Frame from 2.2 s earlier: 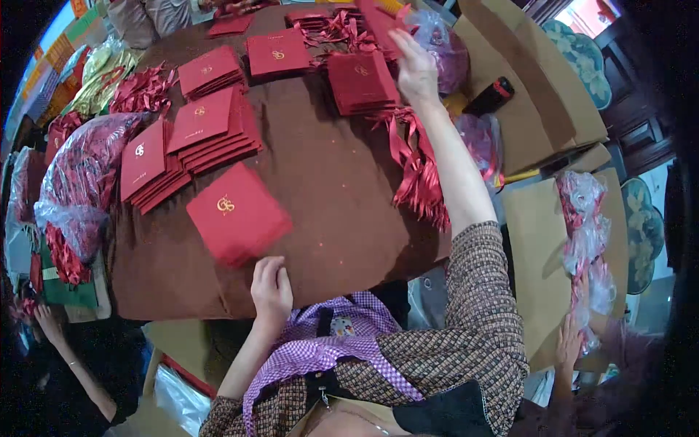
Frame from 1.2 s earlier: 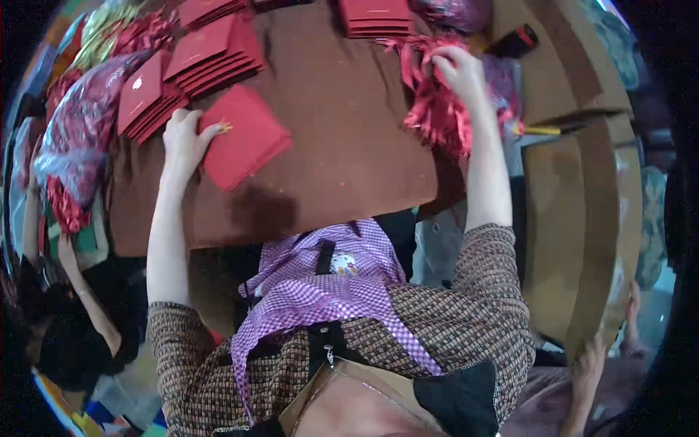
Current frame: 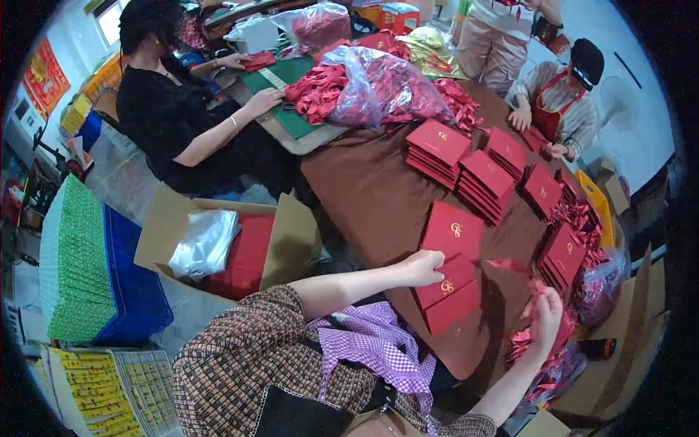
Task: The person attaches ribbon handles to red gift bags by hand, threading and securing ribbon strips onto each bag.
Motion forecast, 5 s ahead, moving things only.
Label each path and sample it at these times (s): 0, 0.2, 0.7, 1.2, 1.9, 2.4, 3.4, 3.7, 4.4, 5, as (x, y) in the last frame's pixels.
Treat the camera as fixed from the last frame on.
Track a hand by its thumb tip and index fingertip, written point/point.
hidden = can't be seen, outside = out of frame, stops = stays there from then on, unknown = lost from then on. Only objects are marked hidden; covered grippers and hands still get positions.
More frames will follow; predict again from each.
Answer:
red gift bag with gold logo: (448, 293) (442, 295) (433, 304) (435, 308) (437, 310) (437, 311) (438, 315) (439, 319) (438, 317) (436, 326)
red satin ribbon strip: (513, 268) (499, 291) (516, 294) (505, 301) (499, 296) (497, 297) (495, 302) (494, 299) (494, 300) (457, 317)
left hand: (441, 280)/(435, 270) (434, 277)/(434, 266) (428, 283)/(427, 276) (429, 288)/(433, 280) (437, 299)/(442, 285) (434, 300)/(444, 285) (437, 304)/(449, 289) (439, 308)/(452, 292) (443, 300)/(453, 296) (434, 286)/(438, 283)
right hand: (540, 293)/(536, 292) (519, 305)/(519, 305) (475, 274)/(479, 267) (480, 299)/(481, 293) (454, 299)/(458, 298) (453, 299)/(456, 303) (454, 305)/(458, 306) (454, 305)/(458, 305) (455, 309)/(459, 310) (469, 307)/(468, 304)

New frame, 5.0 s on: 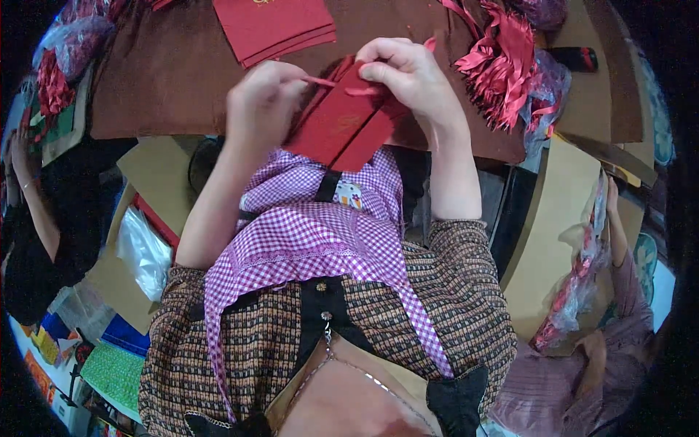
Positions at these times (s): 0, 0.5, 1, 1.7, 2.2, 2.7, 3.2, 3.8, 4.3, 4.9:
red gift bag with gold logo: (347, 118) (356, 109) (351, 122) (350, 104) (356, 90) (357, 86) (356, 84) (361, 83) (362, 82) (358, 75)
red satin ribbon strip: (360, 92) (353, 77) (391, 71) (355, 54) (359, 59) (349, 57) (347, 57) (357, 63) (362, 65) (349, 54)
left hand: (293, 82)/(296, 75) (310, 103)/(303, 96) (315, 107)/(312, 96) (300, 98)/(303, 85) (309, 90)/(313, 79) (308, 94)/(311, 79) (312, 97)/(314, 80) (318, 106)/(320, 86) (319, 108)/(323, 91) (315, 95)/(312, 81)
right hand: (366, 69)/(363, 66) (362, 61)/(360, 59) (290, 77)/(303, 73) (416, 19)/(411, 19) (433, 71)/(415, 43) (339, 103)/(342, 99) (333, 102)/(342, 99) (338, 108)/(345, 106) (338, 105)/(344, 100) (335, 103)/(342, 95)

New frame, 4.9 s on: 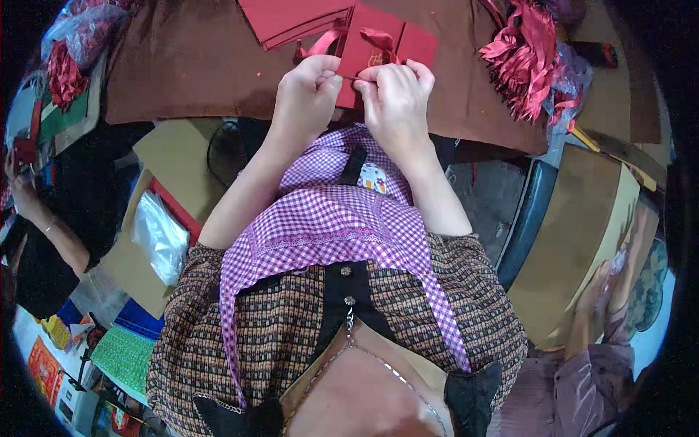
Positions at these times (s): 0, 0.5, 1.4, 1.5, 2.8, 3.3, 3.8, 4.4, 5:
red satin ribbon strip: (374, 36) (375, 40) (378, 41) (377, 41) (362, 36) (360, 39) (361, 38) (363, 39) (368, 40)
left hand: (339, 77)/(335, 63) (341, 85)/(337, 64) (342, 84)/(339, 68) (341, 84)/(340, 69) (327, 78)/(326, 62) (328, 88)/(330, 66) (323, 85)/(334, 75) (328, 85)/(343, 74) (334, 85)/(337, 71)

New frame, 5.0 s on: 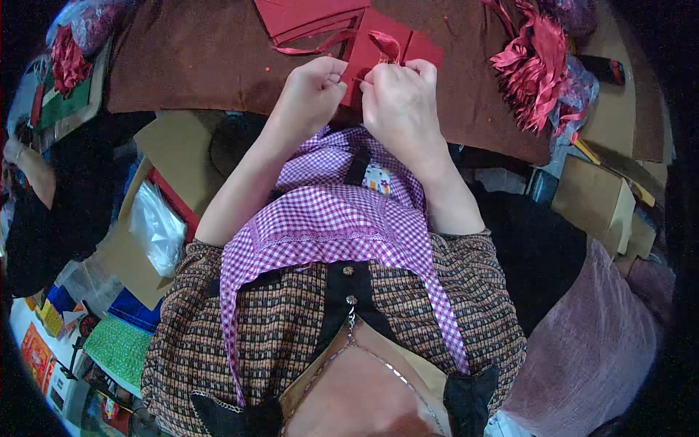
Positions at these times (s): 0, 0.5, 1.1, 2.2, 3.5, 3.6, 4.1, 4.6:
red gift bag with gold logo: (389, 63) (386, 59) (388, 56) (369, 122) (384, 58) (365, 47) (370, 82) (377, 99)
red satin ribbon strip: (381, 42) (377, 41) (383, 37) (350, 63) outside outside (309, 21) (329, 38)
left hand: (343, 84)/(347, 70) (346, 86)/(349, 65) (347, 81)/(357, 66) (328, 99)/(330, 95) (329, 32)/(333, 26) (318, 14)/(324, 11) (341, 57)/(353, 47) (347, 72)/(353, 63)
right hand: (367, 84)/(373, 84) (368, 81)/(375, 84) (369, 85)/(377, 79) (374, 107)/(384, 107) (414, 35)/(398, 16) (432, 24)/(420, 10) (519, 49)/(518, 40) outside

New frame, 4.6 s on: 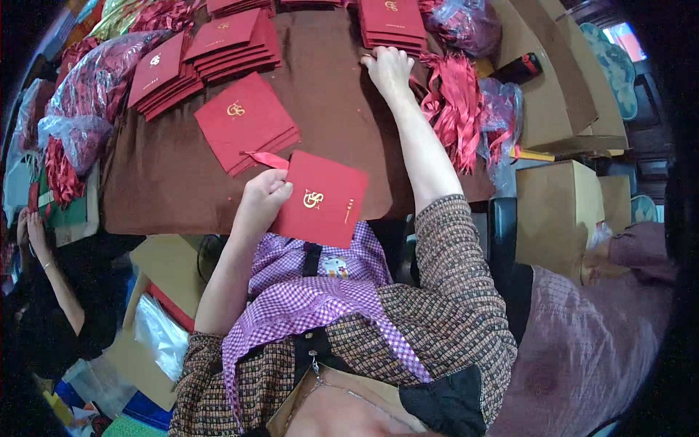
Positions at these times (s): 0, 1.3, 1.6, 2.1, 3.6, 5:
red gift bag with gold logo: (320, 201) (319, 194) (317, 195) (318, 196) (314, 210) (326, 218)
red satin ribbon strip: hidden (383, 157) (381, 157) (381, 156) (386, 159) (275, 174)
left hand: (290, 186)/(294, 176) (294, 181)/(294, 169) (295, 182)/(289, 166) (297, 185)/(295, 166) (289, 186)/(290, 186) (218, 163)/(223, 172)
right hand: (369, 57)/(376, 54) (316, 168)/(318, 167) (311, 170)/(316, 169) (310, 173)/(319, 173) (313, 165)/(311, 163) (311, 180)/(311, 175)

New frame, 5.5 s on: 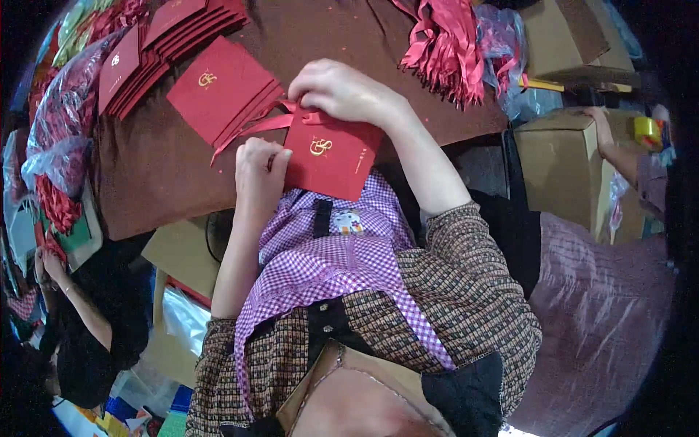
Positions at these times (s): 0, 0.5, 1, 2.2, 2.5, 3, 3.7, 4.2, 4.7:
red gift bag with gold logo: (331, 151) (332, 147) (332, 145) (318, 128) (317, 125) (321, 121) stops
red satin ribbon strip: (273, 106) (270, 115) (272, 115) (252, 112) (254, 112) (260, 108) (264, 104) (262, 105) (258, 113)
red satin ribbon strip: (273, 122) (320, 116) (322, 112) (303, 108) (303, 110) (305, 104) (310, 101) (307, 102) (300, 108)
left hand: (285, 152)/(278, 153) (295, 160)/(284, 161) (301, 158)/(288, 164) (282, 163)/(284, 136) (281, 161)/(281, 140) (282, 152)/(281, 137) (289, 152)/(290, 137) stops
right hand: (308, 108)/(305, 105) (362, 94)/(386, 103) (345, 89)/(361, 88) (309, 144)/(311, 139) (310, 147)/(311, 144) (307, 147)/(312, 144) (309, 144)/(317, 141) (308, 145)/(315, 143) (302, 149)/(310, 149)

